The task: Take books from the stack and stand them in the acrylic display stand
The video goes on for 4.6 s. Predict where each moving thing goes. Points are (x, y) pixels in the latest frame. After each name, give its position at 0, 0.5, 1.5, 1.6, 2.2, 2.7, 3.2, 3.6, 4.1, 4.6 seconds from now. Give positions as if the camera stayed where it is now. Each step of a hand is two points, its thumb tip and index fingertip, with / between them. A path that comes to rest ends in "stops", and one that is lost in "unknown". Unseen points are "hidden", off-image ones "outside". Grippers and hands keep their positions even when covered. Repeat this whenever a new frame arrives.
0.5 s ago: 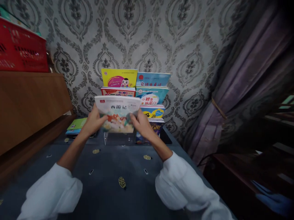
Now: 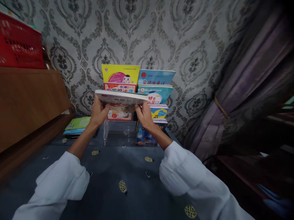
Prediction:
left hand: (111, 103)/(105, 95) (110, 98)/(106, 92) (107, 101)/(105, 92) (107, 101)/(106, 94) (108, 101)/(108, 97) (105, 91)/(106, 91) (105, 83)/(104, 87) (110, 86)/(110, 84) (105, 84)/(107, 84) (125, 101)/(134, 97)
right hand: (135, 104)/(133, 102) (132, 99)/(132, 95) (135, 102)/(136, 88) (135, 104)/(136, 90) (125, 110)/(128, 104) (125, 113)/(128, 107) (126, 115)/(128, 107) (126, 115)/(129, 106) (127, 116)/(129, 106) (127, 117)/(132, 106)

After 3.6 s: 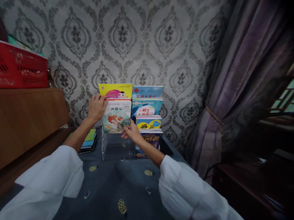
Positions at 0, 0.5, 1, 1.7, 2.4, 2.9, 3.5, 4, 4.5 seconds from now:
green book with boy playing guitar on cover: (90, 135) (90, 135) (90, 135) (90, 135) (90, 135) (75, 140) (77, 144) (72, 163) (70, 188)
left hand: (107, 101)/(107, 99) (103, 99)/(104, 99) (121, 114)/(129, 110) (122, 119)/(128, 113) (88, 142)/(87, 136) (90, 146)/(88, 142) (87, 149)/(86, 145) (67, 178)/(75, 172) (66, 181)/(68, 169)
right hand: (122, 127)/(125, 119) (123, 128)/(125, 118) (123, 129)/(128, 118) (124, 129)/(129, 118) (124, 176)/(122, 170) (124, 177)/(121, 174) (124, 179)/(121, 177) stops

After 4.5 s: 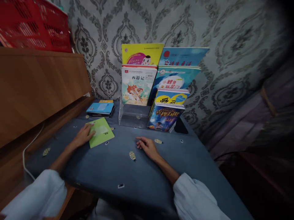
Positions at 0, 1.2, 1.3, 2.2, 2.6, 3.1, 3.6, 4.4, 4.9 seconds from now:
green book with boy playing guitar on cover: (100, 132) (123, 149) (133, 152) (142, 152) (141, 153) (141, 153) (140, 153) (139, 187) (155, 149)
left hand: (94, 132)/(94, 126) (111, 148)/(112, 138) (117, 148)/(118, 138) (135, 143)/(134, 134) (142, 144)/(140, 134) (142, 167)/(144, 149) (142, 172)/(145, 152) (120, 215)/(146, 201) (116, 137)/(131, 139)
right hand: (138, 141)/(134, 139) (138, 142)/(134, 139) (137, 144)/(133, 139) (142, 142)/(142, 133) (143, 142)/(142, 134) (143, 141)/(141, 133) (144, 164)/(141, 149) (154, 219)/(140, 203) (158, 153)/(153, 153)

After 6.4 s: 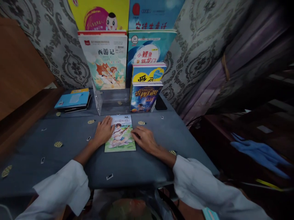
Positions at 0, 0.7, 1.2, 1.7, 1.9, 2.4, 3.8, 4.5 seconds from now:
left hand: (114, 125)/(113, 118) (113, 125)/(113, 118) (112, 127)/(113, 120) (114, 129)/(115, 121) (117, 129)/(120, 122) (126, 130)/(129, 122) (120, 141)/(118, 124) (122, 150)/(123, 130)
right hand: (131, 133)/(129, 134) (125, 123)/(123, 117) (128, 123)/(126, 117) (128, 123)/(126, 117) (128, 123)/(126, 117) (132, 120)/(125, 115) (119, 141)/(115, 130) (128, 150)/(125, 136)

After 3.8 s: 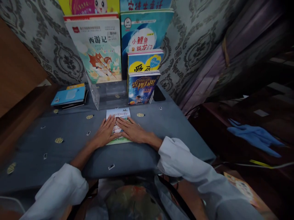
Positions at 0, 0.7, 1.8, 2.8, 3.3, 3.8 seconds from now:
green book with boy playing guitar on cover: (119, 125) (119, 125) (111, 125) (111, 123) (111, 123) (112, 126)
left hand: (120, 134)/(117, 117) (122, 142)/(122, 123) (123, 126)/(121, 117) (125, 126)/(123, 120) (123, 124)/(124, 120) (112, 120)/(109, 116)
right hand: (119, 134)/(114, 124) (128, 142)/(124, 128) (107, 166)/(101, 166) (139, 109)/(137, 112) (134, 117)/(132, 115) (131, 120)/(129, 117)

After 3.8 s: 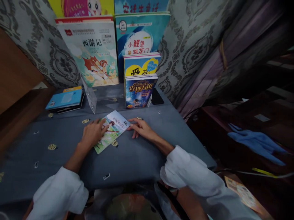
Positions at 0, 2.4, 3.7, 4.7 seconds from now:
green book with boy playing guitar on cover: (109, 131) (115, 128) (103, 90) (99, 79)
right hand: (129, 125)/(126, 121) (122, 127)/(121, 122) (117, 96)/(117, 93) (112, 83)/(109, 78)

